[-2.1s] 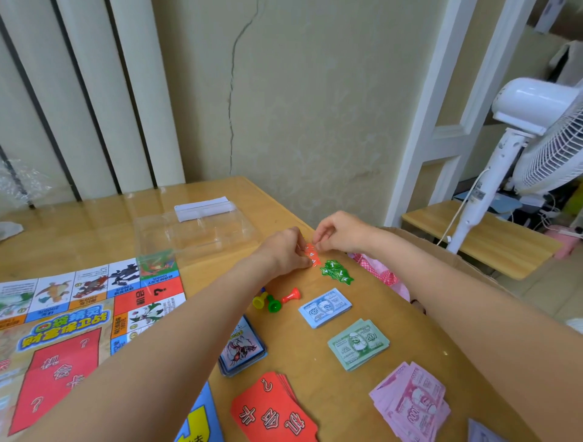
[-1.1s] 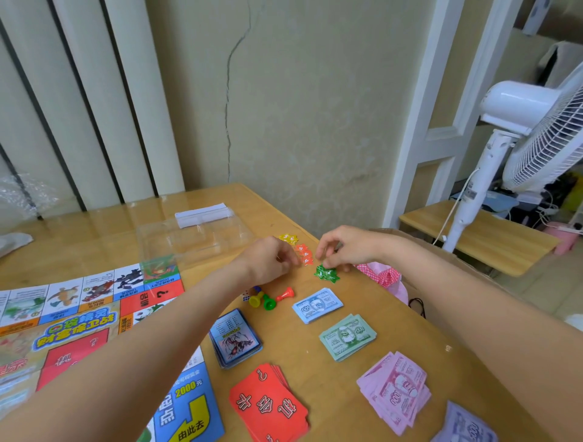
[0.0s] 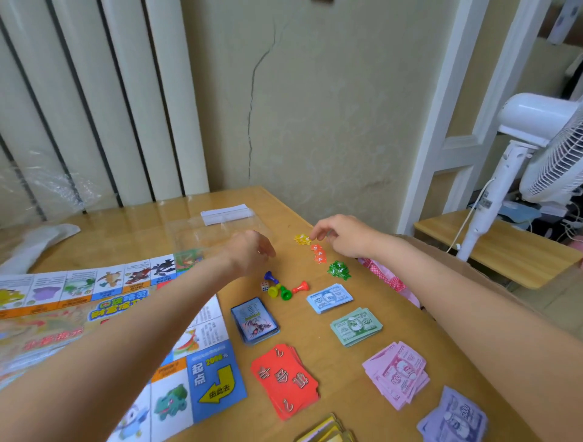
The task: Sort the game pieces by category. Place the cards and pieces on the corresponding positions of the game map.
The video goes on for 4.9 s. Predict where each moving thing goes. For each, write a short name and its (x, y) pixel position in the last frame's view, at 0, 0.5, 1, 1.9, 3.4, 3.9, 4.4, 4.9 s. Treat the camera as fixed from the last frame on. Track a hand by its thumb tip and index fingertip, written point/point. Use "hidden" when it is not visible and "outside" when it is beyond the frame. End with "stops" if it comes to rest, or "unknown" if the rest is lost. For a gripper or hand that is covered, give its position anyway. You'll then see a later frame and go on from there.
deck of red chance cards: (284, 379) (284, 379) (284, 379) (290, 365) (110, 289) (117, 290) (125, 297) (103, 306)
left hand: (258, 254)/(271, 252) (222, 287)/(239, 283) (225, 298)/(239, 294) (281, 351)/(270, 321) (103, 301)/(101, 286) (112, 299)/(118, 280) (105, 287)/(140, 305) (60, 297)/(92, 305)
right hand: (333, 235)/(308, 239) (279, 286)/(277, 271) (287, 285)/(277, 275) (304, 407)/(275, 348) (156, 295)/(150, 278) (154, 300)/(151, 282) (135, 300)/(137, 274) (119, 309)/(116, 289)

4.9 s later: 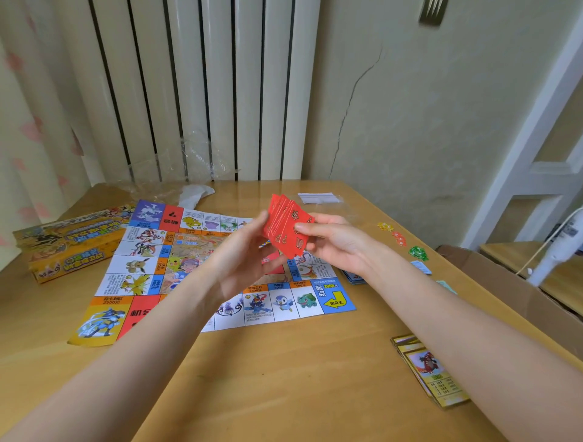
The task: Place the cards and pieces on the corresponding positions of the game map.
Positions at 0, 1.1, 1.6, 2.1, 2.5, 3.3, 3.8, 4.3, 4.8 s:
deck of red chance cards: (288, 226) (286, 264) (287, 260) (272, 238) (258, 216) (263, 261) (263, 268) (256, 268) (256, 268)
colorful paper game map: (205, 264) (205, 264) (205, 264) (205, 264) (205, 264) (224, 267) (226, 274) (227, 274) (231, 278)
yellow game box: (75, 243) (75, 243) (75, 243) (75, 243) (75, 243) (75, 243) (75, 243) (91, 221) (122, 200)
left hand: (275, 213)/(292, 221) (277, 237)/(289, 245) (275, 231)/(284, 239) (263, 218)/(284, 239) (245, 198)/(274, 214) (252, 292)/(247, 259) (248, 292)/(243, 261) (88, 229)/(113, 212) (112, 216)/(128, 195)
right hand: (293, 230)/(287, 220) (291, 265)/(277, 238) (284, 263)/(284, 250) (276, 238)/(284, 213) (251, 242)/(257, 215) (266, 276)/(260, 259) (263, 281)/(261, 266) (169, 243)/(168, 218) (176, 250)/(176, 233)

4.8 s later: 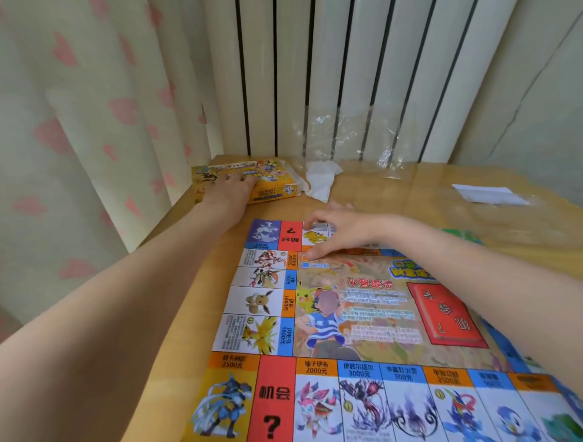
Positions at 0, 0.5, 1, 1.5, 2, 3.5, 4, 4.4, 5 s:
colorful paper game map: (378, 308) (383, 312) (384, 319) (363, 321) (355, 315) stops
stack of yellow character cards: outside outside outside outside outside outside (571, 310) (517, 243) (339, 191)
left hand: (233, 197)/(250, 173) (373, 245)/(389, 207) (496, 405)/(440, 271) (470, 414)/(420, 275) outside outside (528, 251)/outside (528, 215)/(554, 239) (337, 185)/(346, 190)
right hand: (305, 253)/(302, 227) (480, 272)/(462, 253) outside/(573, 327) (570, 441)/(519, 360) outside outside (532, 369)/(561, 284) (499, 238)/(549, 197) (395, 186)/(402, 176)

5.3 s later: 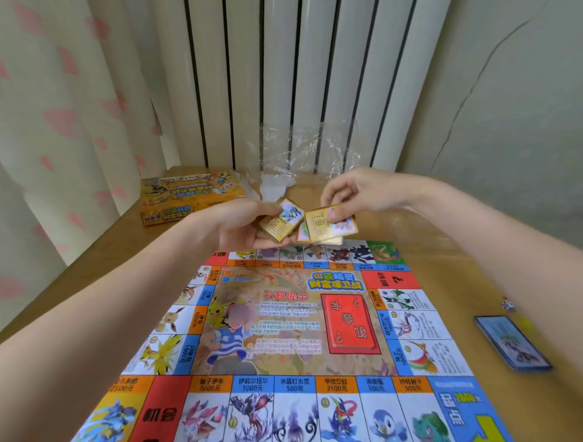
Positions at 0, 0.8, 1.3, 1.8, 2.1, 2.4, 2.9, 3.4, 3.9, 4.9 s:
stack of yellow character cards: (281, 220) (263, 207) (266, 209) (282, 212) (289, 207) (298, 231) (383, 395) (388, 423) (380, 423) (7, 374)
yellow card with red creature: (331, 222) (326, 204) (330, 227) hidden hidden hidden (330, 229) stops
yellow Bulbasaur card: (314, 234) (270, 222) (276, 225) (293, 232) (319, 214) (350, 210) (436, 435) outside outside outside
yellow Lucario card: hidden hidden hidden hidden (290, 209) (302, 236) outside outside outside outside
left hand: (282, 210)/(289, 220) (269, 211)/(279, 205) (272, 215)/(279, 210) (291, 219)/(302, 212) (288, 202)/(304, 199) (303, 229)/(322, 227) (392, 390)/(411, 388) (396, 410)/(412, 409) (385, 427)/(409, 396) (27, 377)/(48, 343)
right hand: (329, 221)/(324, 213) (326, 207)/(332, 204) (328, 227)/(339, 223) (299, 221)/(301, 212) (325, 207)/(323, 192) (362, 213)/(353, 194) (443, 432)/(452, 400) outside (390, 397)/(410, 396) (111, 389)/(111, 386)

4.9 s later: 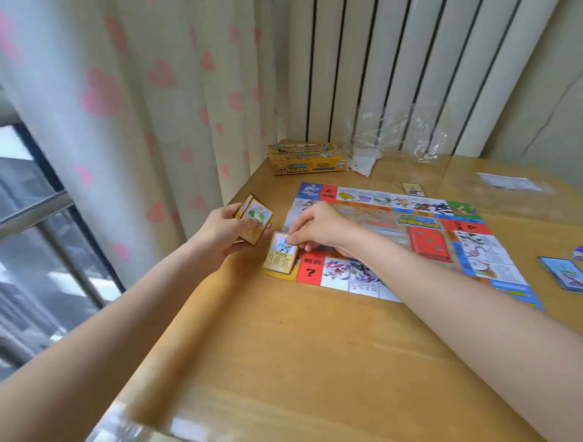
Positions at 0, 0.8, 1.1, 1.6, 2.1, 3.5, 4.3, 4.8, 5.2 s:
stack of yellow character cards: (252, 219) (282, 217) (310, 213) (381, 208) (436, 222) (396, 164) (354, 162) (356, 172) (360, 166)
yellow Lucario card: (281, 252) (258, 255) stops
yellow card with pale green creature: (255, 220) (285, 218) (315, 214) (449, 208) (496, 243) (426, 164) (386, 175) (381, 181) (381, 185)
yellow Sylveon card: hidden hidden hidden (381, 210) (433, 224) (396, 164) (354, 164) (356, 175) (361, 168)
left hand: (257, 224)/(264, 211) (290, 222)/(293, 212) (316, 210)/(326, 205) (383, 209)/(394, 200) (437, 223)/(449, 218) (401, 167)/(409, 158) (357, 164)/(360, 157) (359, 178)/(364, 167) (365, 173)/(368, 162)
right hand: (288, 244)/(292, 239) (300, 209)/(304, 216) (322, 210)/(332, 217) (453, 205)/(454, 198) (498, 230)/(490, 215) (426, 167)/(421, 154) (385, 177)/(391, 176) (376, 185)/(389, 185) (371, 150)/(372, 159)

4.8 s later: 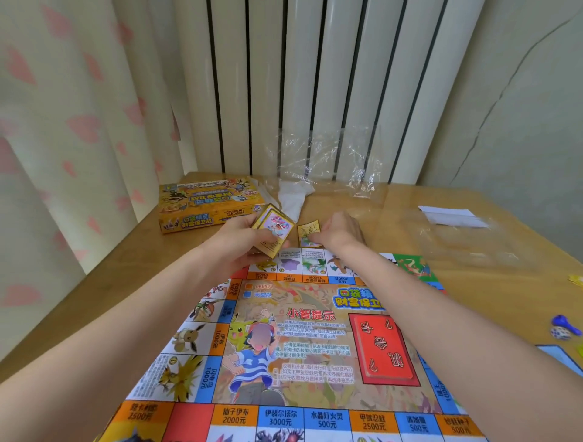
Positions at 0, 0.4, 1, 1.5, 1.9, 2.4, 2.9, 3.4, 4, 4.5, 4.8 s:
stack of yellow character cards: (271, 231) (275, 224) (227, 218) (198, 264) (176, 267) (137, 262) (155, 376) (155, 434) (126, 359) (83, 328) (81, 331)
yellow Sylveon card: (274, 231) (278, 224) (272, 226) (235, 256) (212, 259) (203, 317) outside outside stops
yellow Eevee card: hidden hidden (232, 218) (205, 265) (182, 268) (143, 261) (161, 377) (161, 438) (200, 368) (195, 321) (157, 335)
left hand: (276, 239)/(282, 223) (282, 234)/(287, 217) (227, 214)/(242, 205) (209, 263)/(226, 253) (185, 259)/(199, 247) (138, 260)/(149, 247) (156, 379)/(179, 360) outside/(180, 410) (133, 343)/(146, 350) (83, 312)/(99, 311) (85, 316)/(98, 313)
right hand: (305, 238)/(321, 238) (288, 200)/(292, 212) (283, 221)/(275, 205) (241, 230)/(229, 223) (224, 228)/(219, 229) (211, 291)/(196, 279) outside outside (220, 363)/(220, 326) (202, 316)/(209, 304) (170, 322)/(179, 318)

